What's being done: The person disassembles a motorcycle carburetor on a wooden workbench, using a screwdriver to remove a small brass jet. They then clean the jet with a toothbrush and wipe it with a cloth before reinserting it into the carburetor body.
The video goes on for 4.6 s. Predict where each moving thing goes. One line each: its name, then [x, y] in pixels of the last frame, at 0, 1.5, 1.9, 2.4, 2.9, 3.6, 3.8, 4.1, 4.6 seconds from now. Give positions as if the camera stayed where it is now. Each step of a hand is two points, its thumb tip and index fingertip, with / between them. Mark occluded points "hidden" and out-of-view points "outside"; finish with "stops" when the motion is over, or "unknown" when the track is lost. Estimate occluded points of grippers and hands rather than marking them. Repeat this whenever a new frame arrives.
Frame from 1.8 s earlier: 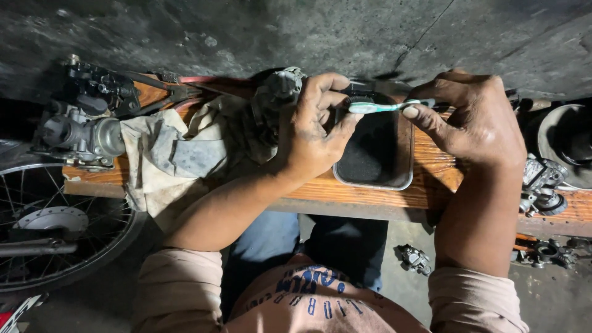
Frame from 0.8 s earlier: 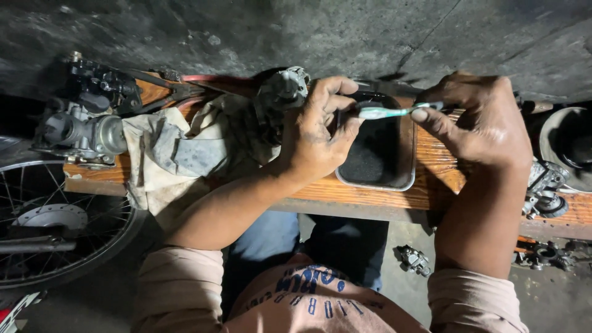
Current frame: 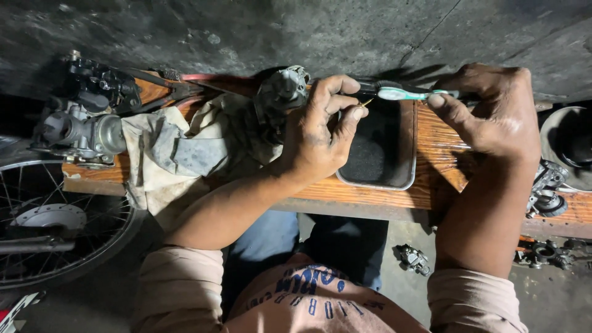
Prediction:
green and white toothbrush: [422, 95] [410, 107] [415, 103] [416, 104] [416, 107] [417, 96] [410, 99] stops
small brass jet: [365, 103] [363, 107] [366, 106] [365, 107] [366, 108] [352, 91] [346, 86] stops
left hand: [360, 111]/[351, 89] [360, 112]/[351, 87] [361, 113]/[351, 87] [362, 113]/[351, 91] [362, 115]/[350, 90] [348, 100]/[357, 74] [343, 96]/[353, 85] [345, 95]/[349, 87] [347, 96]/[348, 90]
right hand: [432, 96]/[439, 98] [418, 105]/[433, 113] [424, 102]/[434, 109] [426, 103]/[429, 104] [425, 103]/[433, 113] [429, 96]/[436, 98] [420, 99]/[430, 101] [423, 98]/[432, 101] [419, 99]/[429, 96]

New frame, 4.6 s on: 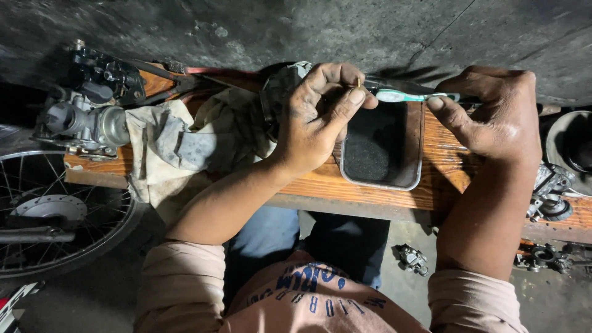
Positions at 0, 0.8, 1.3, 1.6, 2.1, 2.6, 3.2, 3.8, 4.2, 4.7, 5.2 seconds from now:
green and white toothbrush: [420, 97] [416, 97] [416, 97] [416, 97] [416, 97] [416, 96] [437, 91] [438, 87] [407, 107] [433, 84] [414, 96]
small brass jet: [359, 82] [361, 85] [360, 82] [359, 81] [361, 81] [358, 77] [370, 85] [375, 91] stops
left hand: [359, 93]/[360, 87] [359, 97]/[366, 77] [354, 94]/[367, 67] [355, 96]/[365, 70] [358, 97]/[355, 64] [351, 91]/[358, 69] [363, 100]/[371, 74] [370, 104]/[374, 90] [366, 112]/[378, 90] [365, 106]/[370, 81] [367, 104]/[381, 90]
right hand: [430, 98]/[439, 96] [429, 99]/[435, 94] [428, 98]/[435, 95] [428, 98]/[436, 97] [427, 98]/[435, 95] [427, 98]/[435, 94] [447, 92]/[448, 92] [449, 85]/[449, 84] [416, 105]/[419, 104] [446, 89]/[447, 77] [429, 99]/[434, 94]

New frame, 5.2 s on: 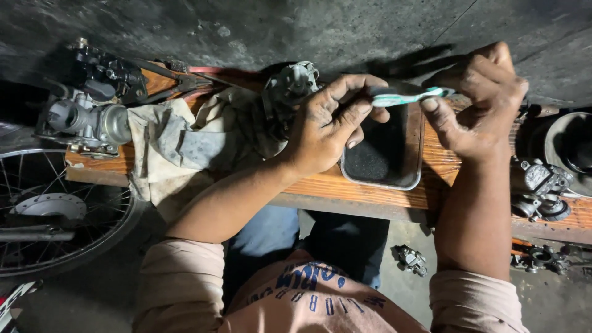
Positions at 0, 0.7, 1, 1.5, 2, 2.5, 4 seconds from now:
green and white toothbrush: [414, 97] [418, 95] [428, 89] [416, 91] [408, 99] [420, 93] [415, 95]
right hand: [429, 99]/[433, 94] [430, 98]/[436, 94] [439, 94]/[447, 88] [427, 93]/[436, 90] [420, 99]/[429, 102] [429, 95]/[433, 93] [424, 96]/[428, 95]

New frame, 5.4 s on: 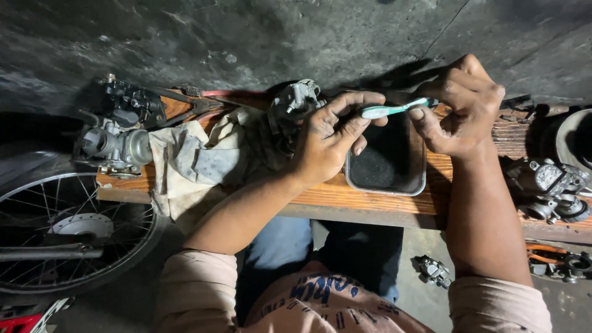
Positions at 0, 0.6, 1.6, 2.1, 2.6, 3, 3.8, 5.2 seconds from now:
green and white toothbrush: [402, 108] [418, 90] [398, 131] [388, 138] [409, 147] stops
small brass jet: hidden [368, 101] [371, 114] [363, 117] [230, 154] [205, 166] [206, 164] hidden
left hand: [369, 119]/[379, 102] [363, 115]/[369, 95] [367, 125]/[371, 108] [362, 126]/[363, 112] [230, 162]/[226, 154] [206, 169]/[201, 163] [205, 169]/[201, 162] [223, 171]/[229, 165]
right hand: [415, 106]/[419, 100] [433, 91]/[464, 98] [405, 138]/[404, 119] [401, 128]/[412, 113] [317, 190]/[348, 176] [251, 195]/[243, 173] [248, 175]/[249, 167] [235, 162]/[239, 158]

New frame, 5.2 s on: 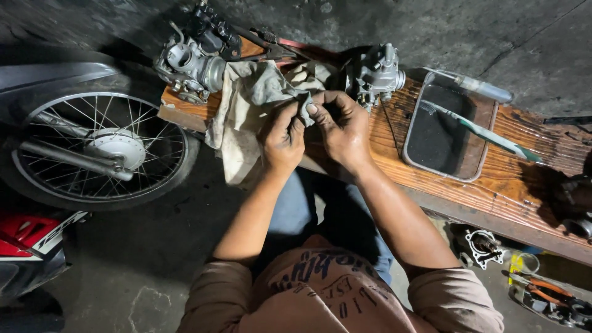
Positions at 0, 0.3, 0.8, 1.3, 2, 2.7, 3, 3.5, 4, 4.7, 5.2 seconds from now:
dirty off-white cloth: [264, 104] [262, 104] [259, 105] [258, 105] [254, 106] [254, 105] [255, 106] [255, 105] [256, 106] [254, 108] [250, 109]
left hand: [297, 109]/[304, 105] [298, 112]/[306, 106] [296, 109]/[300, 109] [290, 111]/[296, 105] [295, 118]/[295, 113] [287, 118]/[290, 116] [299, 118]/[300, 115] [289, 117]/[292, 115] [300, 118]/[301, 113] [269, 96]/[278, 93] [277, 95]/[287, 83]
right hand: [306, 106]/[310, 104] [311, 107]/[316, 110] [309, 105]/[314, 111] [321, 93]/[314, 92] [304, 111]/[307, 114] [307, 122]/[306, 118] [309, 110]/[312, 115] [300, 118]/[301, 114] [311, 108]/[313, 113] [294, 129]/[294, 120] [295, 127]/[294, 124]

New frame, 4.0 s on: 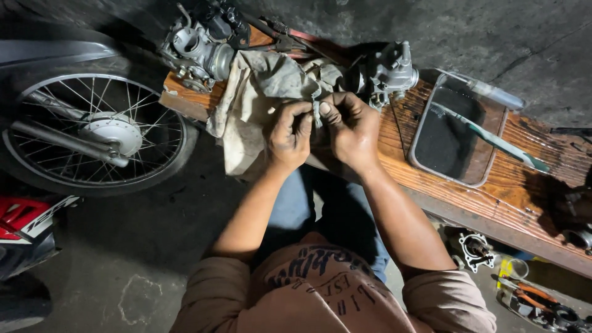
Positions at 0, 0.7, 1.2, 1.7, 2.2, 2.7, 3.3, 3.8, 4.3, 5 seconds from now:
small brass jet: hidden [281, 88] [284, 93] [277, 91] [280, 94] [315, 106] [316, 109] [314, 110] [323, 109] [322, 107]
left hand: [309, 112]/[311, 107] [278, 88]/[286, 85] [288, 86]/[299, 75] [273, 92]/[286, 82] [278, 89]/[292, 73] [306, 111]/[306, 103] [308, 111]/[309, 101] [307, 112]/[309, 105] [285, 106]/[289, 103] [314, 105]/[305, 97]
right hand: [322, 103]/[323, 107] [303, 123]/[304, 113] [303, 121]/[302, 117] [311, 124]/[315, 123] [307, 120]/[318, 117] [328, 108]/[337, 106] [327, 111]/[352, 96] [325, 115]/[346, 98] [327, 112]/[347, 98] [323, 111]/[339, 100]

